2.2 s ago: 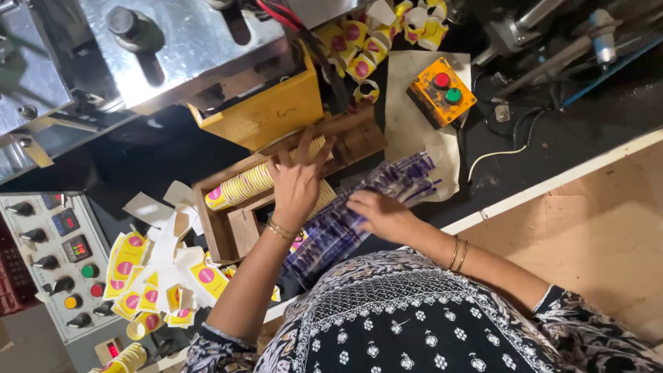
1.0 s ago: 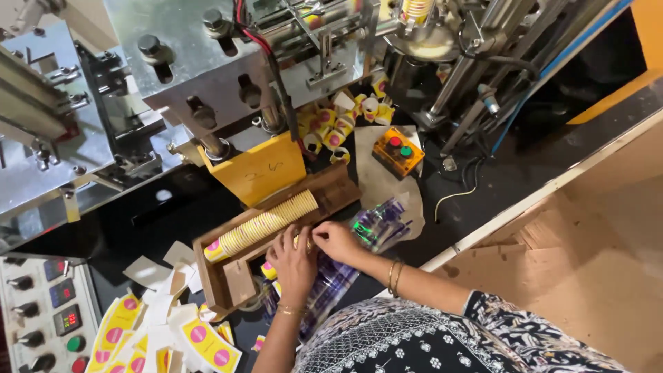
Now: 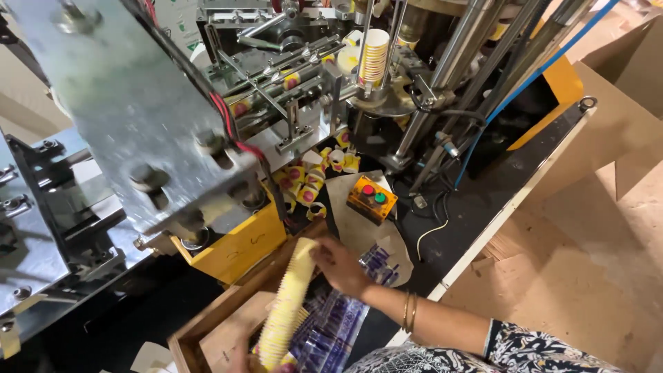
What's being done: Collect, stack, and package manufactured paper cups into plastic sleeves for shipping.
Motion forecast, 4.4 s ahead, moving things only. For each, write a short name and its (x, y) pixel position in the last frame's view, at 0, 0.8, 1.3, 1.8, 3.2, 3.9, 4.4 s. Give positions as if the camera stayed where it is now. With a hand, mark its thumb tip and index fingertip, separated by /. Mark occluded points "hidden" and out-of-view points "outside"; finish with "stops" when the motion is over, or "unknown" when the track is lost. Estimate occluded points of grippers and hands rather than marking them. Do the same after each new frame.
long stack of yellow paper cups: (287, 306) (418, 299) (441, 283) (412, 294) (356, 274) (357, 269) (359, 270)
left hand: (280, 350)/(252, 314) (387, 359)/(345, 296) (342, 345)/(310, 315) (337, 250)/(315, 246) (362, 244)/(353, 230) stops
right hand: (311, 253)/(311, 246) (351, 263)/(353, 219) (360, 260)/(361, 216) (373, 240)/(364, 206) (371, 225)/(368, 190) stops

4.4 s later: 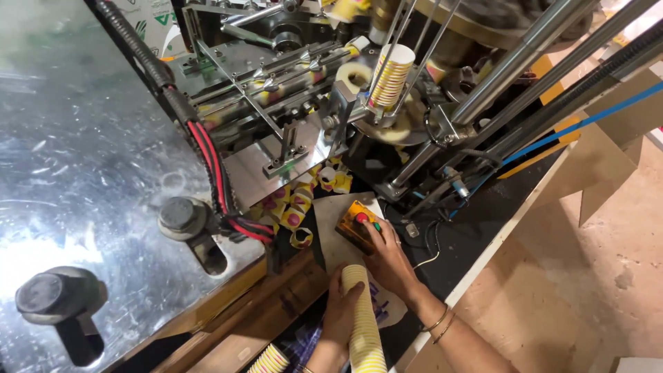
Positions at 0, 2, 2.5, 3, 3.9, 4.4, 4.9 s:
long stack of yellow paper cups: (364, 332) (369, 337) (367, 334) (359, 337) outside (568, 344) (625, 282)
left hand: (361, 286)/(349, 265) (366, 288)/(352, 265) (366, 290)/(352, 269) (358, 295)/(340, 268) (411, 336)/(385, 301) (579, 292)/(557, 263) (643, 245)/(620, 226)
right hand: (366, 261)/(365, 223) (355, 50)/(351, 32) (307, 65)/(311, 58) (364, 261)/(367, 224) (395, 283)/(396, 257) (556, 279)/(542, 267) (628, 239)/(612, 226)

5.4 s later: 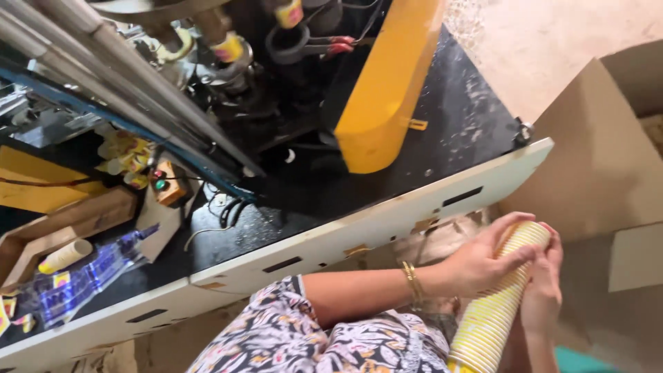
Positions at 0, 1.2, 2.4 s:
long stack of yellow paper cups: (497, 300) (564, 223) (384, 244)
left hand: (534, 252)/(531, 222) (576, 305)/(545, 261) (393, 332)/(402, 275)
right hand: (544, 251)/(546, 226) (563, 184)/(573, 136) (366, 213)/(379, 148)

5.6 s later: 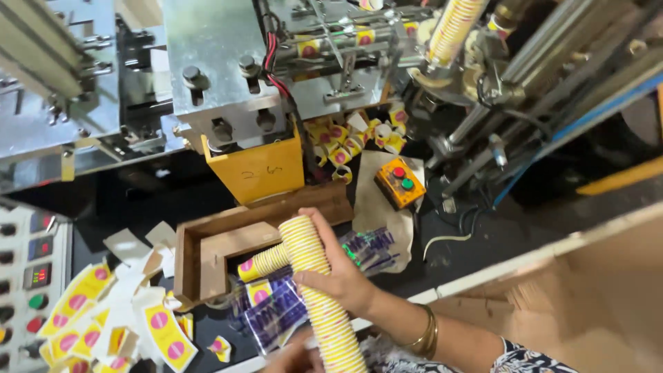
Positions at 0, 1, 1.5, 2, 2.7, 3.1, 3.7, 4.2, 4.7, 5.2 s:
long stack of yellow paper cups: (322, 298) (371, 277) (404, 246) (416, 247) (366, 304) (313, 331) outside outside outside outside
crumpled yellow paper cup: (370, 3) (370, 3) hidden hidden (358, 189) (296, 211) (345, 232) hidden hidden hidden
left hand: (305, 350)/(301, 317) (391, 230)/(381, 201) (419, 224)/(411, 204) (423, 231)/(413, 211) (381, 252)/(362, 223) (317, 269)/(296, 237) (591, 352)/(580, 307) outside outside outside
right hand: (297, 280)/(304, 210) (433, 23)/(440, 16) (369, 2)/(379, 3) (365, 8)/(371, 9) (403, 184)/(383, 168) (326, 224)/(329, 203) (602, 352)/(597, 322) outside outside outside

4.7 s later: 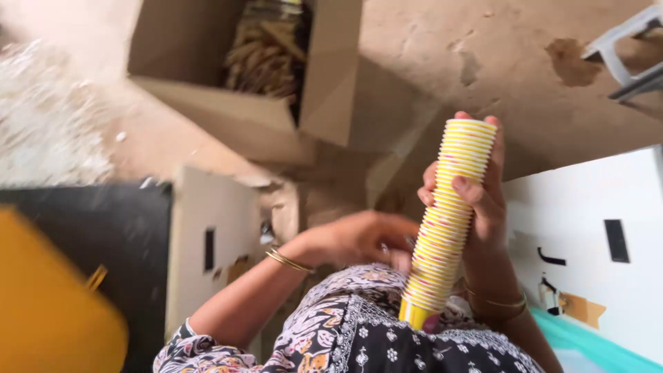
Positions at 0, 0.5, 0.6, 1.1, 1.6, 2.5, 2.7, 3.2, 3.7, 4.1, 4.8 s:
long stack of yellow paper cups: (445, 223) outside outside outside outside outside outside outside outside outside outside
left hand: (407, 265)/(429, 243) outside outside outside outside outside outside outside outside outside outside
right hand: (458, 181)/(489, 116) outside outside outside outside outside outside outside outside outside outside

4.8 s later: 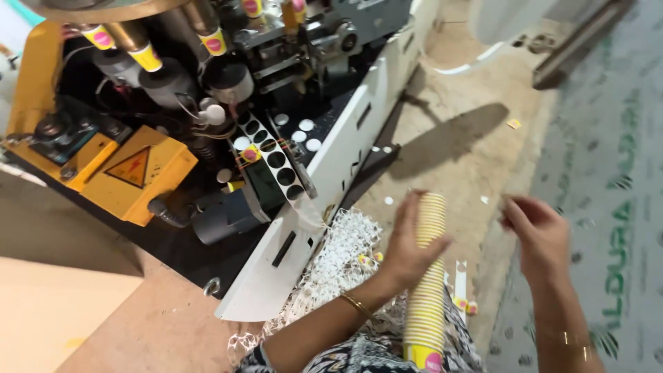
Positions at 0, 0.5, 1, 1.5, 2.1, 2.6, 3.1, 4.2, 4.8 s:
long stack of yellow paper cups: (427, 282) (375, 187) (368, 151) (411, 90) (453, 289) (345, 197) (253, 273) outside (124, 340)
crumpled yellow paper cup: hidden outside (388, 66) (422, 131) (330, 167) (238, 203) hidden hidden hidden
left hand: (451, 242)/(426, 191) (382, 149)/(347, 121) (365, 120)/(328, 105) (435, 64)/(425, 12) (445, 307)/(483, 360) (333, 226)/(354, 266) (251, 310)/(291, 346) (292, 361)/(308, 322) (138, 311)/(106, 276)
right hand: (508, 205)/(505, 198) outside outside (425, 122)/(431, 122) (406, 276)/(399, 288) (234, 210)/(238, 218) (171, 222)/(165, 218) (327, 355)/(330, 362) (259, 334)/(274, 327)

